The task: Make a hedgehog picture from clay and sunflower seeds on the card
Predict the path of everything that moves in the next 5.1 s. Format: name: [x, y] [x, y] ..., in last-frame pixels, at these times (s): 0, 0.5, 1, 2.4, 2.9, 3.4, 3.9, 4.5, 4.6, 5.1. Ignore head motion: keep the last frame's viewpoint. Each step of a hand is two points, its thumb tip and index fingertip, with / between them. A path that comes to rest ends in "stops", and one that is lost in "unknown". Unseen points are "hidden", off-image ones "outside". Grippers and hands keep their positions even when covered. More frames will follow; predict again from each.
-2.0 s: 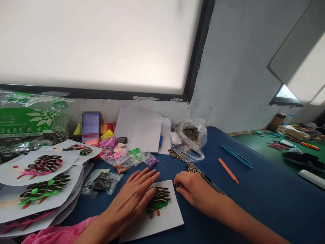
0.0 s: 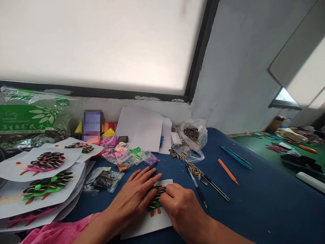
striped sunflower seed: hidden [173, 154] [173, 170] [160, 198] [163, 202] [160, 203] [159, 202] [161, 201] [161, 201] hidden
right hand: [164, 200]/[164, 208] [181, 165]/[173, 159] [175, 171]/[173, 173] [169, 202]/[161, 206] [167, 202]/[167, 209] [163, 203]/[164, 211] [163, 203]/[162, 211] [178, 178]/[178, 185] [182, 172]/[181, 177] [176, 157]/[174, 158]

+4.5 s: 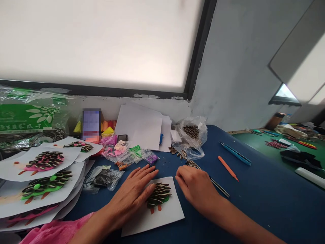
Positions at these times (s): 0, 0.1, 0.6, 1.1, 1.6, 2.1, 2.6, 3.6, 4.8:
striped sunflower seed: hidden hidden [171, 151] [171, 149] [171, 197] [167, 198] [167, 198] [167, 197] [170, 198]
left hand: [156, 185]/[160, 171] [155, 185]/[160, 171] [160, 201]/[160, 171] [162, 203]/[160, 171] [158, 199]/[160, 172] [154, 185]/[160, 171] [150, 182]/[159, 173] [146, 181]/[157, 170] [140, 181]/[152, 179]
right hand: [178, 176]/[178, 182] [182, 169]/[181, 175] [176, 155]/[174, 156] [173, 155]/[172, 156] [174, 196]/[173, 201] [173, 196]/[174, 203] [172, 196]/[172, 202] [175, 194]/[175, 204] [178, 191]/[178, 200]

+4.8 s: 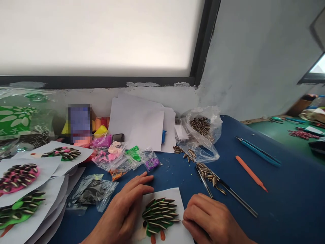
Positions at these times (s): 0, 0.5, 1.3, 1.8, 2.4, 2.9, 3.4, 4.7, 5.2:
small plastic bag of purple clay: [150, 161] [150, 161] [150, 161] [150, 161] [149, 159] [145, 167] [139, 176] [139, 167] [137, 173]
left hand: [137, 196]/[153, 192] [128, 181]/[141, 176] [126, 188]/[142, 179] [121, 206]/[137, 186] [119, 204]/[136, 183] [135, 193]/[139, 175] [148, 180]/[140, 178] [144, 164]/[137, 158] [143, 165]/[139, 179]
right hand: [186, 214]/[186, 225] [186, 210]/[183, 221] [193, 208]/[180, 210] [179, 182]/[169, 182] [156, 164]/[154, 166] [144, 166]/[139, 168] [145, 161]/[142, 151] [139, 169]/[153, 173] [134, 182]/[140, 180]

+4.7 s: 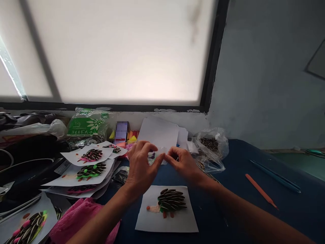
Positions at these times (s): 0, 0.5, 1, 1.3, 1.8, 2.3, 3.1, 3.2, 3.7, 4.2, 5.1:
small plastic bag of purple clay: [160, 156] [159, 157] [161, 156] [166, 164] [165, 160] [163, 158] [161, 164] [162, 164] [162, 166] [162, 167] [154, 175]
left hand: [164, 153]/[160, 151] [164, 151]/[160, 162] [159, 151]/[156, 161] [166, 157]/[164, 166] [165, 153]/[162, 163] [162, 150]/[159, 156] [165, 157]/[162, 163] [167, 158]/[165, 163] [168, 158]/[164, 165] [169, 159]/[165, 159] [169, 157]/[161, 169]
right hand: [161, 155]/[169, 162] [160, 157]/[161, 162] [164, 153]/[170, 161] [166, 160]/[170, 159] [166, 158]/[169, 162] [167, 160]/[162, 169] [164, 162]/[160, 165] [163, 163]/[161, 165] [162, 164]/[163, 167] [164, 161]/[162, 164] [161, 159]/[163, 159]

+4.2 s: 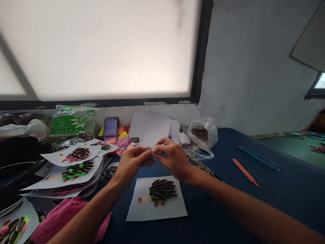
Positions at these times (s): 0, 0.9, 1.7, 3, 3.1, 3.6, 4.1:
small plastic bag of purple clay: [151, 159] [142, 168] [140, 169] [142, 176] [142, 176] [141, 172] [143, 175]
small piece of purple clay: hidden [153, 151] [160, 156] [157, 152] [156, 156] [159, 156] [156, 164]
left hand: [157, 150]/[155, 151] [156, 149]/[150, 161] [154, 150]/[148, 162] unknown
right hand: [153, 153]/[152, 156] [149, 151]/[151, 151] [159, 153]/[160, 160] [157, 160]/[156, 154] [157, 163]/[154, 155] [157, 160]/[156, 156] [156, 165]/[159, 165]

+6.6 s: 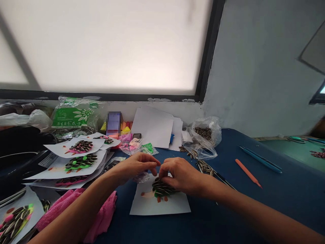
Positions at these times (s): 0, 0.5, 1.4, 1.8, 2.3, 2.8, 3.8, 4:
small plastic bag of purple clay: [143, 176] [143, 176] [159, 162] [158, 153] [163, 152] [161, 152] [162, 155] [163, 155]
left hand: [161, 165]/[162, 167] [161, 162]/[161, 166] [164, 146]/[165, 154] [163, 151]/[156, 154] [166, 146]/[158, 150] [163, 147]/[157, 147] [168, 154]/[163, 160] [168, 155]/[164, 162]
right hand: [163, 179]/[159, 182] [162, 174]/[159, 178] [159, 163]/[158, 168] [164, 152]/[163, 157] [169, 152]/[168, 153] [167, 150]/[173, 151] [163, 159]/[161, 161] [164, 158]/[164, 161]

